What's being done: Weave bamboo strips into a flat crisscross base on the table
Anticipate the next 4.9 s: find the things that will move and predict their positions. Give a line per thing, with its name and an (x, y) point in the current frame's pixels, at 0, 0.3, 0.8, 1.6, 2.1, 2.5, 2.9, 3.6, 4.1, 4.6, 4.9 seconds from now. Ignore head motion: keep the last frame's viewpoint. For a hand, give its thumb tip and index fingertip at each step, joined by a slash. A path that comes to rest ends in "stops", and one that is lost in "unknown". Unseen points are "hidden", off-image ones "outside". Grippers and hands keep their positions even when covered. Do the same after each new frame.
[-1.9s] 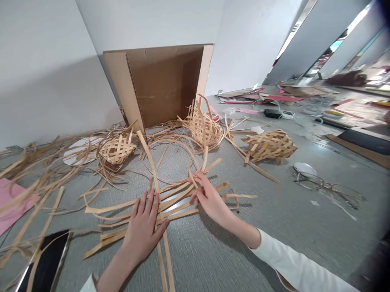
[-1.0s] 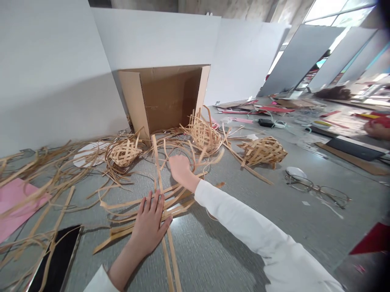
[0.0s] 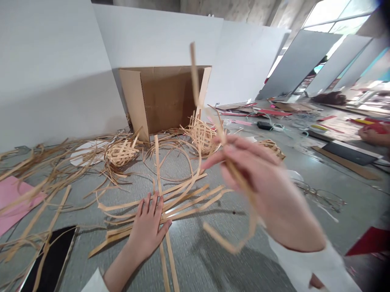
bamboo strip with a bent end: (235, 169) (189, 195) (199, 196) (195, 197) (207, 200) (205, 202) (202, 205) (199, 200) (201, 196) (204, 196) (209, 193)
left hand: (169, 219)/(164, 197) (169, 220)/(164, 197) (170, 220)/(165, 197) (170, 219)/(167, 197) (169, 220)/(167, 202) (169, 219)/(170, 205) (168, 219)/(170, 208) (169, 219)/(169, 204) stops
right hand: (219, 152)/(208, 150) (178, 182)/(176, 187) (192, 179)/(190, 184) (186, 178)/(183, 183) (197, 189)/(189, 189) (200, 199)/(188, 190) (196, 203)/(183, 196) (197, 197)/(190, 195) (198, 190)/(187, 187) (201, 187)/(193, 182) (203, 185)/(198, 175)

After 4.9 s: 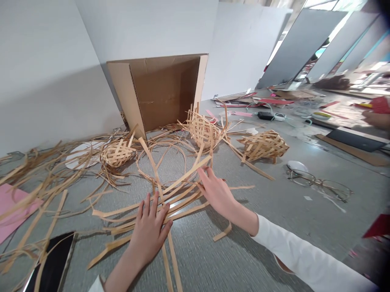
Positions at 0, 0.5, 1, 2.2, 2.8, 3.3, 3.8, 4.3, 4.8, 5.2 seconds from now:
bamboo strip with a bent end: (210, 191) (211, 187) (214, 180) (214, 189) (218, 187) (220, 184) (220, 183) (221, 178) (222, 182) (218, 189)
right hand: (203, 183)/(197, 172) (198, 185)/(194, 172) (204, 176)/(200, 175) (207, 192)/(202, 184) (224, 190)/(212, 186) (222, 184)/(210, 183) (217, 181)/(209, 183) (220, 179)/(216, 185) (223, 183)/(216, 186) (218, 193)/(218, 192)

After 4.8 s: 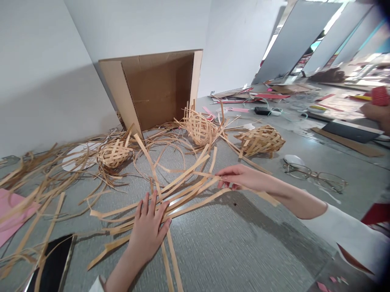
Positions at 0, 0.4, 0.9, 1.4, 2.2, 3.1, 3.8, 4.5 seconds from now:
bamboo strip with a bent end: (219, 178) (216, 186) (211, 193) (203, 201) (202, 206) (190, 197) (187, 204) (184, 221)
right hand: (220, 179)/(213, 183) (216, 189)/(215, 188) (210, 193)/(211, 194) (204, 201)/(205, 206) (205, 202)/(205, 208) (194, 188)/(192, 192) (191, 222)/(185, 210) (193, 235)/(182, 224)

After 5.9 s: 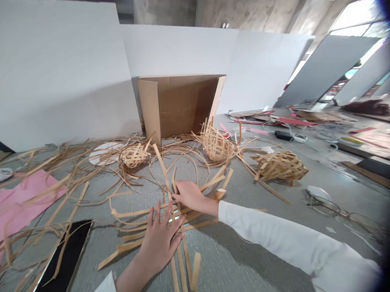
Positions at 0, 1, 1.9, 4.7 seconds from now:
bamboo strip with a bent end: (182, 225) (180, 216) (181, 226) (185, 240)
flat lattice of bamboo strips: (171, 219) (172, 217) (176, 217) (184, 236)
left hand: (179, 231)/(186, 215) (178, 231)/(184, 215) (172, 225)/(175, 208) unknown

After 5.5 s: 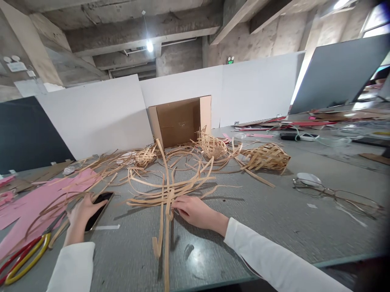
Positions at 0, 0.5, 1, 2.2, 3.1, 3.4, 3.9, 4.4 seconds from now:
right hand: (180, 209)/(171, 210) (181, 206)/(172, 207) (183, 204)/(174, 204) (178, 205)/(172, 194) (178, 211)/(174, 198) (178, 210)/(173, 196) (182, 206)/(176, 202) (183, 207)/(177, 204)

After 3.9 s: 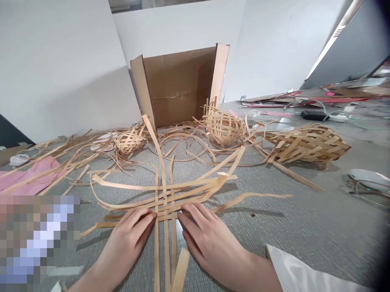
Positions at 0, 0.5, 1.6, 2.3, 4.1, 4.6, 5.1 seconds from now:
left hand: (150, 222)/(158, 215) (151, 224)/(160, 216) (140, 229)/(161, 216) (133, 241)/(155, 222) unknown
right hand: (186, 229)/(175, 221) (187, 230)/(178, 224) (189, 230)/(184, 229) (188, 235)/(182, 223) (174, 246)/(170, 240) (178, 244)/(176, 246) (177, 244)/(172, 244)

